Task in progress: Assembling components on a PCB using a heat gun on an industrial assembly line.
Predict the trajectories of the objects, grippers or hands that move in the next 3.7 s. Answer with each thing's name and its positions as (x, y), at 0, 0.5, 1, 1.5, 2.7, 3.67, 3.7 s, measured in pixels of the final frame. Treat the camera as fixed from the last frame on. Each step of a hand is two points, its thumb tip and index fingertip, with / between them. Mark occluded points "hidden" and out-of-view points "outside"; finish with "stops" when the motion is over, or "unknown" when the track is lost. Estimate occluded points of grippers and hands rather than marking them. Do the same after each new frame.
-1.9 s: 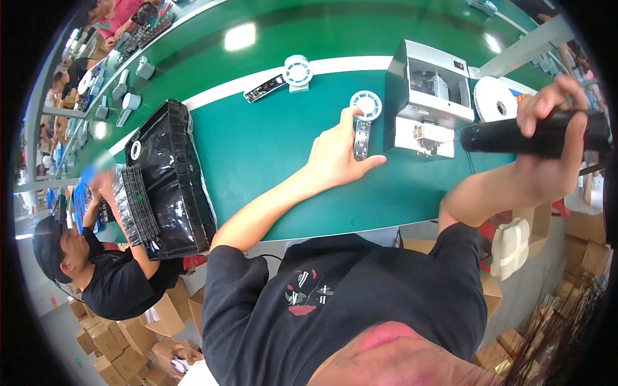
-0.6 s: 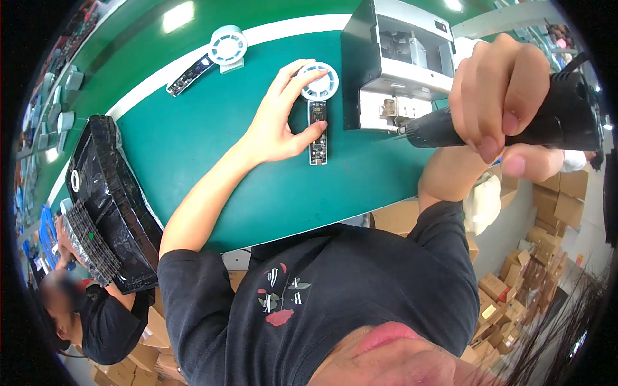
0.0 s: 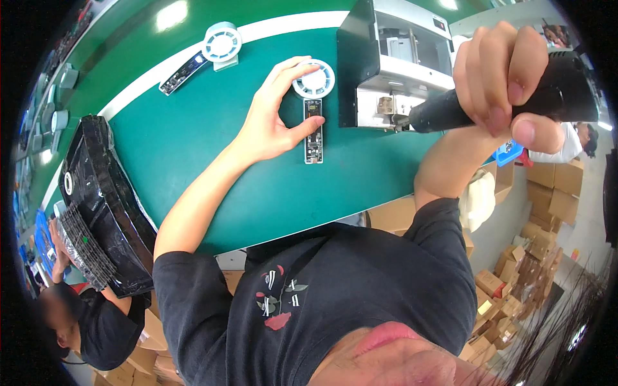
black electric screwdriver: (502, 99) (417, 93) (388, 70) (386, 71) (499, 87) (415, 87) (411, 85)
light blue handheld fan with exposed circuit board: (314, 102) (314, 110) (315, 112) (315, 110) (304, 101) (318, 115) (318, 116)
left hand: (318, 120)/(320, 69) (319, 126)/(326, 71) (321, 123)/(328, 67) (321, 125)/(328, 70) (316, 113)/(300, 53) (326, 128)/(321, 62) (327, 129)/(323, 63)
right hand: (518, 140)/(528, 101) (530, 104)/(499, 50) (451, 23)/outside (406, 77)/(399, 36) (514, 102)/(505, 63) (524, 61)/(480, 26) (513, 57)/(467, 22)

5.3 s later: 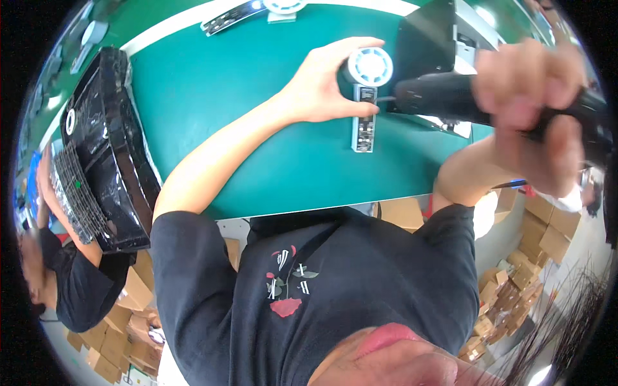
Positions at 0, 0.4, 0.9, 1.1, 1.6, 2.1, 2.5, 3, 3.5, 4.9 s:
black electric screwdriver: (497, 102) (558, 155) (548, 139) (534, 161) (555, 146) (532, 141) (556, 145) (521, 142) (484, 133) (482, 171)
light blue handheld fan with exposed circuit board: (367, 91) (352, 72) (351, 71) (352, 70) (346, 66) (348, 65) stops
left hand: (370, 106)/(383, 44) (356, 84)/(361, 28) (356, 82)/(360, 26) (357, 78)/(361, 22) (359, 81)/(366, 24) (358, 80)/(367, 25) stops
right hand: (530, 181)/(544, 121) (599, 202)/(603, 176) (553, 166)/(563, 138) (549, 194)/(564, 161) (591, 172)/(593, 154) (548, 168)/(559, 140) (588, 168)/(590, 149) (547, 176)/(563, 146) (503, 156)/(521, 125) (461, 226)/(471, 211)

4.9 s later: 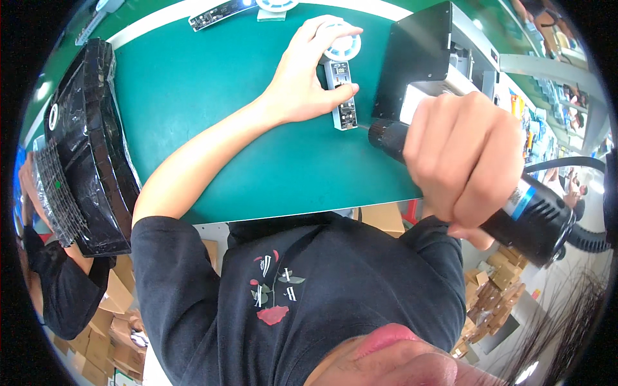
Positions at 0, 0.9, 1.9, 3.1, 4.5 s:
black electric screwdriver: (473, 183) (538, 161) (459, 162) (455, 175) (466, 65)
left hand: (348, 85)/(362, 34) (344, 86)/(354, 32) (350, 80)/(362, 32) (352, 80)/(366, 27) (349, 95)/(344, 79)
right hand: (451, 238)/(460, 223) (529, 196)/(537, 167) (484, 210)/(490, 168) (430, 210)/(455, 185) (448, 33)/(445, 32)

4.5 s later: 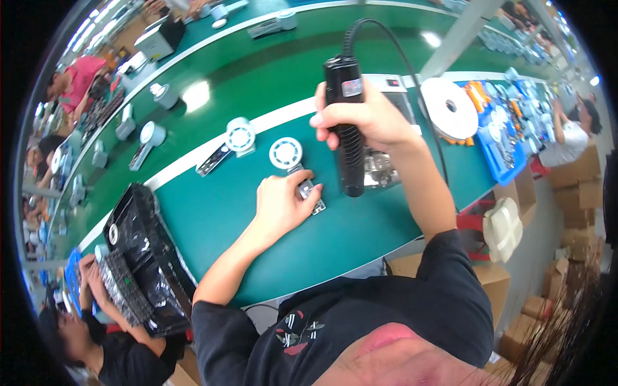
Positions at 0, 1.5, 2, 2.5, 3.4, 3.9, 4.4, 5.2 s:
black electric screwdriver: (347, 125) (350, 137) (469, 129) (424, 130) (328, 162) (319, 160) (371, 147) (465, 148)
light blue handheld fan with exposed circuit board: (295, 172) (173, 93) (173, 93) hidden hidden hidden hidden hidden
light blue handheld fan with exposed circuit board: (148, 143) (164, 134) (306, 195) (304, 201) (238, 221) (232, 225) (234, 224) (278, 205)
left hand: (316, 186)/(309, 175) (170, 132)/(170, 104) (313, 174)/(291, 156) (317, 203)/(315, 155) (320, 216)/(316, 152) (320, 214)/(310, 146) (319, 204)/(317, 154) (316, 209)/(317, 158)
right hand: (316, 119)/(321, 115) (320, 113)/(325, 112) (500, 93)/(485, 87) (412, 128)/(414, 111) (322, 135)/(318, 127) (307, 138)/(304, 129) (415, 103)/(389, 93) (506, 109)/(487, 93)

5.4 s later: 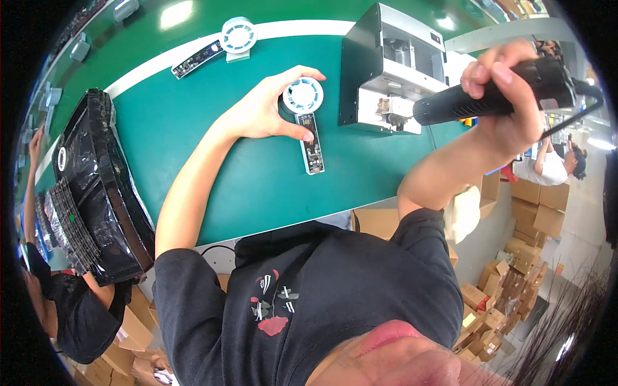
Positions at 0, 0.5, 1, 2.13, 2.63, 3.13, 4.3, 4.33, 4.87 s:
black electric screwdriver: (494, 94) (491, 116) (473, 97) (386, 91) (502, 129) (480, 102) (489, 97) (486, 95) (412, 108)
light blue handheld fan with exposed circuit board: (305, 118) (306, 116) (305, 118) (310, 116) (309, 113) (307, 95) (307, 95) (307, 95) (301, 86)
left hand: (308, 139)/(325, 82) (307, 136)/(325, 81) (307, 139)/(323, 83) (310, 135)/(322, 84) (312, 135)/(322, 72) (318, 114)/(307, 50) (317, 121)/(319, 58) (317, 121)/(319, 58) (312, 108)/(307, 45)
right hand: (506, 75)/(501, 65) (507, 109)/(508, 94) (471, 101)/(473, 78) (372, 104)/(381, 81) (552, 136)/(541, 113) (480, 104)/(480, 88) (507, 91)/(503, 76) (498, 83)/(495, 69) (420, 103)/(431, 76)

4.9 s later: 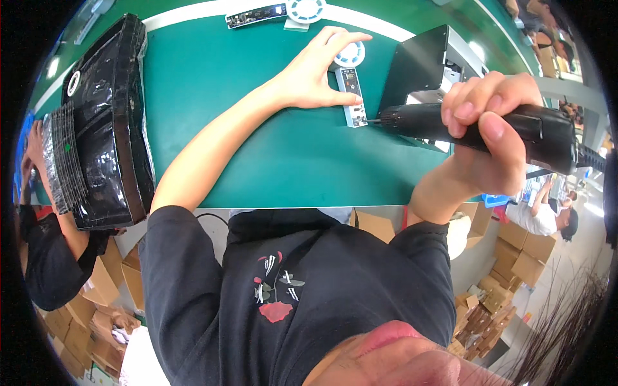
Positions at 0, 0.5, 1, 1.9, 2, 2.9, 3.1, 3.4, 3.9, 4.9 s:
black electric screwdriver: (480, 126) (464, 120) (505, 137) (509, 138) (509, 138) (468, 131) (459, 128) (453, 128) (450, 142) (521, 168)
left hand: (355, 99)/(371, 39) (356, 95)/(373, 44) (367, 126)/(374, 112) (374, 126)/(374, 115) (374, 126)/(374, 115) (355, 96)/(374, 46) stops
right hand: (488, 124)/(501, 108) (464, 116)/(479, 95) (542, 146)/(546, 122) (541, 143)/(544, 119) (542, 144)/(545, 120) (495, 131)/(503, 113) (479, 125)/(491, 107) (468, 127)/(485, 108) (446, 148)/(464, 131) (562, 174)/(561, 168)

